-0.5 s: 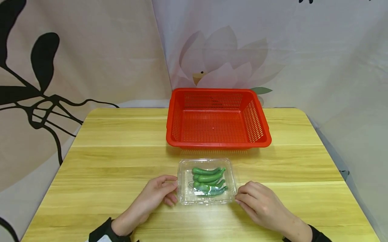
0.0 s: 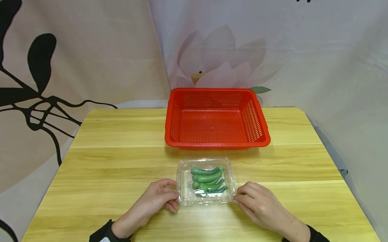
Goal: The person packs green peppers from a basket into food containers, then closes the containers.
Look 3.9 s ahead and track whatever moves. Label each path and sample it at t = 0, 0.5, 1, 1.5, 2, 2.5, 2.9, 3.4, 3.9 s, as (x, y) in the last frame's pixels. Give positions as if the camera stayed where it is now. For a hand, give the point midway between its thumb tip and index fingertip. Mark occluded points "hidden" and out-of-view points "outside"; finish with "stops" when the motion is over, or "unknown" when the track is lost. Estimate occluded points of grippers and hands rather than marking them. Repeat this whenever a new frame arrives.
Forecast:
right hand: (232, 201) (234, 195) (236, 190) (232, 195) stops

